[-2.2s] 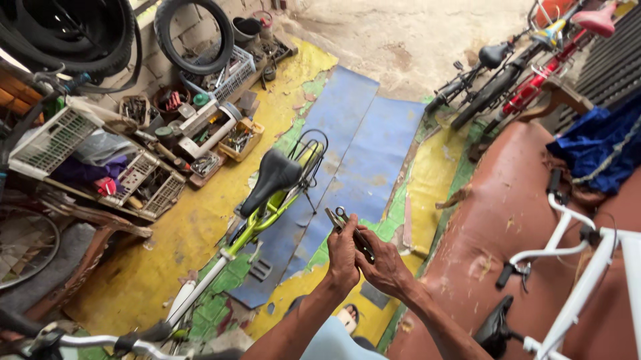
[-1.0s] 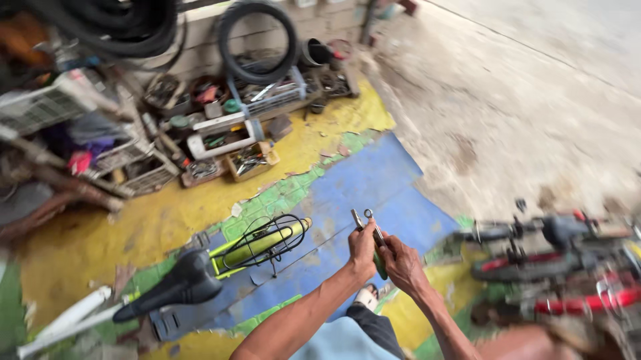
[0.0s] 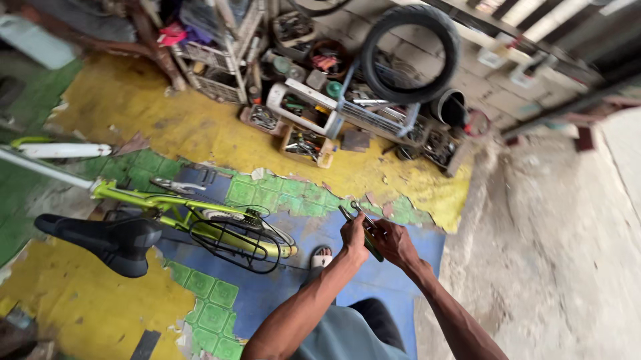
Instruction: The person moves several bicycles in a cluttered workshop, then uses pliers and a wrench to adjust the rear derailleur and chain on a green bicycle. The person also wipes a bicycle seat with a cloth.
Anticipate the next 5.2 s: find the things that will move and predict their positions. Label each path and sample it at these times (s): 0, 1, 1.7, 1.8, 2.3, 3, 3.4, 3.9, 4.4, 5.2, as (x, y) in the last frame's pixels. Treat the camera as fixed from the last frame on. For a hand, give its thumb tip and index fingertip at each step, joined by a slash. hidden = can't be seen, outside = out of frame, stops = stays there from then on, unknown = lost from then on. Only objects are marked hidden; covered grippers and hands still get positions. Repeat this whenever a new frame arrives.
lime green folding bicycle: (160, 207) (160, 207) (160, 207) (160, 207) (160, 207) (160, 207) (160, 207) (160, 207) (160, 207) (126, 210)
green-handled pliers: (363, 234) (341, 195) (315, 192) (313, 190) (307, 188) (304, 191) (302, 189) (286, 184) hidden hidden
silver ring wrench: (365, 217) (343, 153) (309, 136) (303, 131) (289, 122) hidden hidden hidden hidden hidden
left hand: (361, 210)/(366, 216) (331, 174)/(337, 177) (305, 176)/(306, 179) (305, 176)/(307, 179) (304, 176)/(305, 179) (309, 181)/(308, 183) (304, 179)/(305, 182) (277, 174)/(277, 173) (232, 198)/(236, 196) (115, 284)/(111, 263)
right hand: (377, 233)/(375, 227) (347, 157)/(347, 160) (312, 138)/(308, 140) (309, 135)/(306, 137) (292, 125)/(291, 125) (274, 119)/(273, 117) (289, 159)/(286, 158) (287, 181)/(284, 185) (208, 145)/(205, 144) outside

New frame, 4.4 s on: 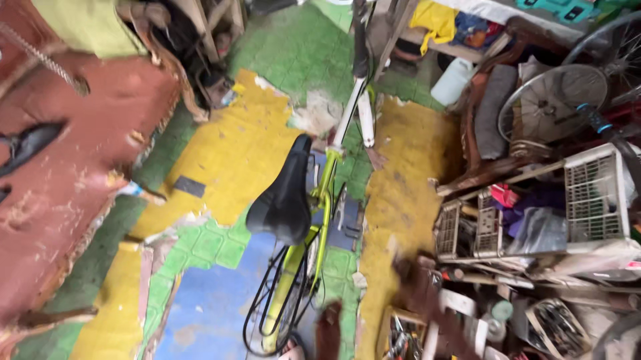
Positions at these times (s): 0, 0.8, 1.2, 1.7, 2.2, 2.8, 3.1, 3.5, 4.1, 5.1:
lime green folding bicycle: (320, 200) (320, 191) (328, 182) (320, 216) (259, 248) (227, 259) (226, 258) (226, 261) (233, 249) (232, 241)
green-handled pliers: hidden hidden hidden hidden hidden hidden hidden hidden (252, 192) (135, 235)
left hand: (338, 298)/(340, 297) (244, 214)/(267, 202) (264, 221)/(282, 221) (289, 256)/(297, 256) (161, 318)/(178, 307) (57, 286)/(80, 288) (45, 282)/(39, 309) (113, 276)/(70, 276) (120, 270)/(83, 267) (111, 218)/(145, 227)
right hand: (398, 265)/(398, 259) outside (440, 30)/(445, 6) unknown

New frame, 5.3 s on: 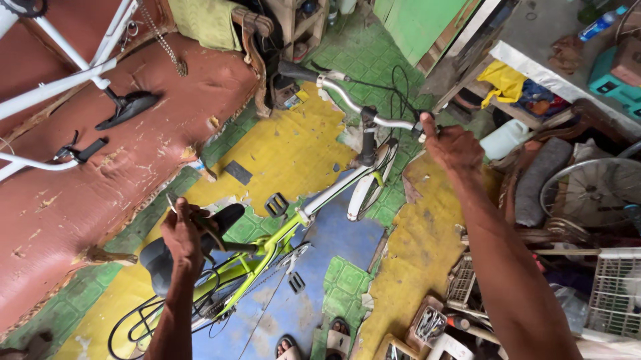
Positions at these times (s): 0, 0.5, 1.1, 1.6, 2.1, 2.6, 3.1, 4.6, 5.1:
green-handled pliers: (195, 220) (187, 229) stops
left hand: (180, 198)/(195, 210) (168, 208)/(191, 218) (167, 210)/(187, 222) (167, 214)/(186, 222) stops
right hand: (425, 118)/(446, 138) (430, 125)/(445, 131) (431, 129)/(455, 128) (425, 131)/(456, 145) (421, 132)/(446, 159) (417, 127)/(440, 156) (423, 129)/(446, 156) (434, 126)/(441, 150) (420, 130)/(442, 157)

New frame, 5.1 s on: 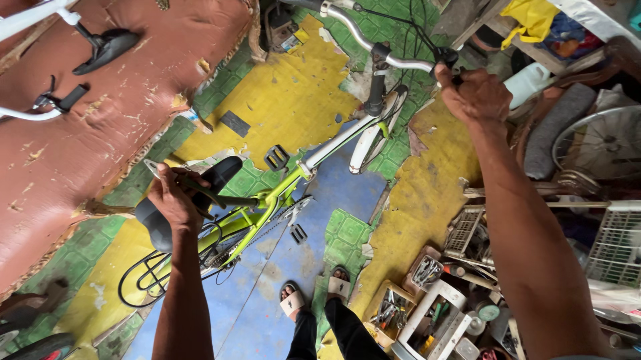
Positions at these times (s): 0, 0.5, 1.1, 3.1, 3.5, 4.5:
green-handled pliers: (180, 182) (182, 182) (183, 181) (220, 246) hidden hidden
left hand: (157, 166)/(182, 175) (159, 166)/(182, 174) (160, 167)/(184, 175) (217, 257)/(219, 257) outside outside
right hand: (436, 68)/(458, 100) (437, 64)/(465, 89) (435, 68)/(464, 94) (362, 242)/(368, 229) outside outside

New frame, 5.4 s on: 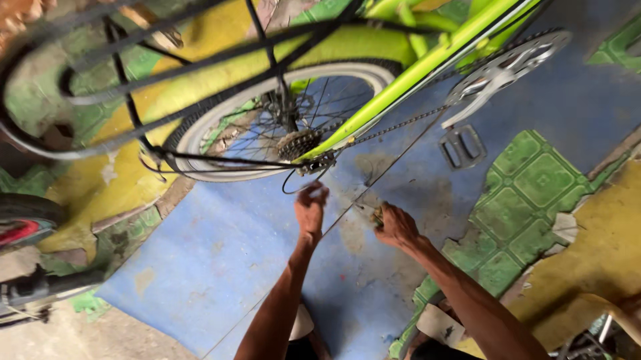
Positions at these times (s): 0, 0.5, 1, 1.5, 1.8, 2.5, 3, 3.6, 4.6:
green-handled pliers: (373, 215) (385, 193) stops
silver ring wrench: hidden hidden hidden hidden hidden outside outside hidden (391, 213)
left hand: (330, 186)/(328, 178) (317, 161)/(314, 165) (329, 165)/(321, 166) (343, 165)/(347, 167) (362, 165)/(363, 172) (355, 166)/(359, 176) (359, 171)/(362, 180) (356, 172)/(361, 179) (302, 168)/(306, 162)
right hand: (371, 221)/(377, 205) (345, 184)/(340, 173) (358, 177)/(356, 166) (443, 201)/(446, 190) (519, 235)/(525, 230) outside outside outside (418, 214)/(419, 222)

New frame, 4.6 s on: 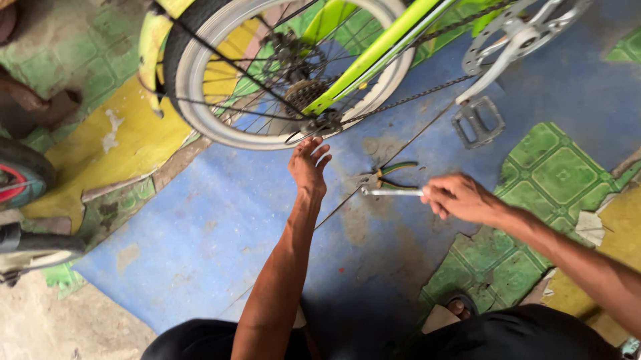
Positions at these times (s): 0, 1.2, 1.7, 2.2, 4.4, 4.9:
silver ring wrench: (398, 192) (334, 165) (335, 172) hidden (355, 171) (345, 189)
left hand: (306, 138)/(310, 134) (304, 148)/(314, 145) (311, 140)/(317, 130) (327, 136)/(331, 128) unknown
right hand: (427, 192)/(427, 203) (341, 178)/(341, 179) (337, 172)/(335, 176) (334, 178)/(332, 177) (354, 164)/(350, 167) (343, 168)/(333, 170)

